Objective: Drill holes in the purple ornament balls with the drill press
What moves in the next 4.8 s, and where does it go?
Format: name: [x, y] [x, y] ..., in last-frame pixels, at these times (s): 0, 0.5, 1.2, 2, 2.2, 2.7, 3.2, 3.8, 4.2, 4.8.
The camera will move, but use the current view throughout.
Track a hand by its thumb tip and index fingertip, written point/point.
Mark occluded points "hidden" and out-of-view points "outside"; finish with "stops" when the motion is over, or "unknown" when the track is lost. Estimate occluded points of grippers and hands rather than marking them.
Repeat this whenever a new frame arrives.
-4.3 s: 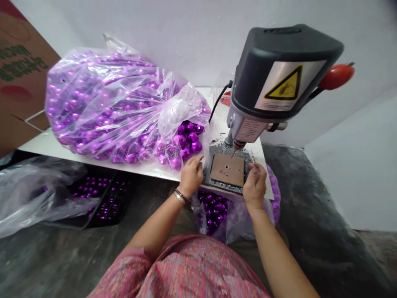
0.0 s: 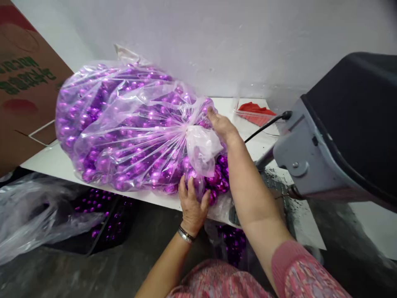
faceted purple ornament ball: hidden hidden [211, 196] [223, 209] [247, 240] [258, 242] [259, 195] [262, 194] [269, 200] [265, 197]
left hand: [206, 190]/[190, 176] [185, 182]/[175, 173] [176, 160]/[169, 150] [231, 221]/[220, 196] [252, 253]/[246, 226] [271, 264]/[254, 224] [269, 202]/[256, 188] [266, 205]/[257, 182] [265, 207]/[259, 183] [266, 205]/[262, 185]
right hand: [207, 104]/[205, 120] [206, 190]/[210, 169] [213, 231]/[206, 215] unknown

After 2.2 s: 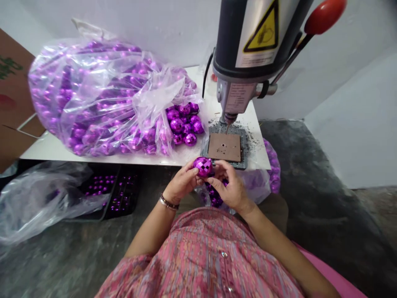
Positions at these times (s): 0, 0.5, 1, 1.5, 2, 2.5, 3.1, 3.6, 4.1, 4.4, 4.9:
faceted purple ornament ball: [203, 166] [212, 168] [216, 138] [223, 139] stops
left hand: [200, 168]/[205, 160] [215, 174]/[213, 160] [222, 140]/[217, 135] [225, 147]/[219, 132] [225, 149]/[221, 132] [226, 146]/[223, 132] [228, 146]/[225, 139] [228, 147]/[223, 135] stops
right hand: [210, 179]/[211, 164] [223, 170]/[220, 167] [226, 182]/[220, 180] [228, 184]/[221, 182] [233, 148]/[229, 144] [222, 139]/[225, 134] [320, 35]/[306, 44] [297, 41]/[287, 54] [306, 36]/[288, 50] [258, 113]/[253, 115] [222, 126]/[227, 122]

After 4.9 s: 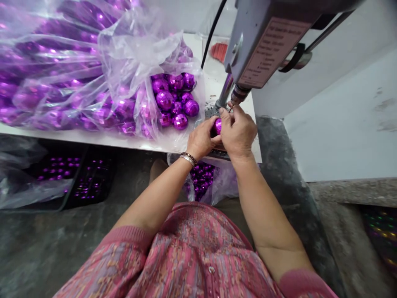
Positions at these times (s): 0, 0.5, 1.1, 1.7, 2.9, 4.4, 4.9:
left hand: [223, 134]/[220, 117] [221, 133]/[222, 119] [222, 134]/[221, 118] [222, 134]/[221, 119] [219, 133]/[217, 113] [225, 106]/[227, 111] [228, 106]/[230, 106]
right hand: [221, 107]/[225, 105] [226, 107]/[229, 103] [220, 111]/[227, 105] [221, 120]/[224, 119] [220, 112]/[216, 112] [224, 116]/[218, 114] [222, 116]/[218, 117]

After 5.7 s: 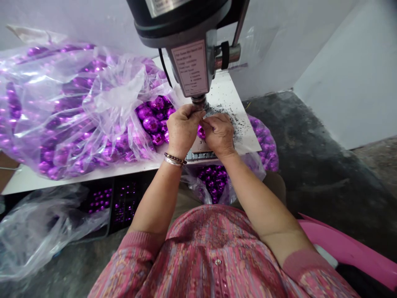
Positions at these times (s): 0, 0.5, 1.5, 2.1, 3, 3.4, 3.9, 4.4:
left hand: [199, 112]/[203, 109] [200, 113]/[204, 110] [208, 135]/[201, 122] [207, 134]/[206, 129] [207, 132]/[205, 121] [208, 138]/[205, 120] [211, 138]/[205, 122] [211, 138]/[207, 123]
right hand: [199, 119]/[200, 123] [199, 119]/[199, 122] [212, 121]/[208, 118] [210, 123]/[208, 125] [211, 125]/[212, 125] [206, 133]/[203, 123] stops

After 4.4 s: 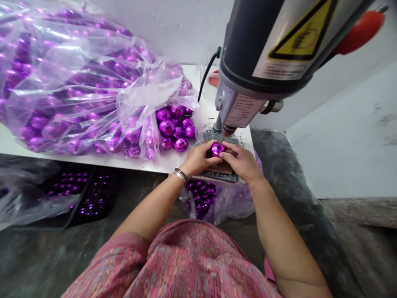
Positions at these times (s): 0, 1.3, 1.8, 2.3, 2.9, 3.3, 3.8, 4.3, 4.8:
right hand: [219, 152]/[219, 142] [301, 61]/[296, 65] [312, 60]/[305, 76] [311, 55]/[303, 75] [304, 56]/[303, 67] [300, 60]/[302, 65] [299, 61]/[301, 65] unknown

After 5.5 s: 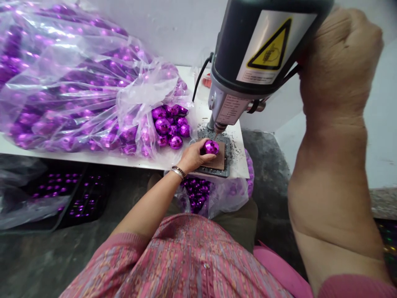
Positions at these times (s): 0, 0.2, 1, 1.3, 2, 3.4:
drill press lever with red knob: [319, 50] [321, 71] [320, 96] [322, 106] [309, 116] [291, 134]
right hand: outside/[309, 50] [348, 21]/[317, 67] [321, 55]/[300, 84] [315, 82]/[298, 94] [306, 103]/[289, 106] [282, 124]/[279, 124]

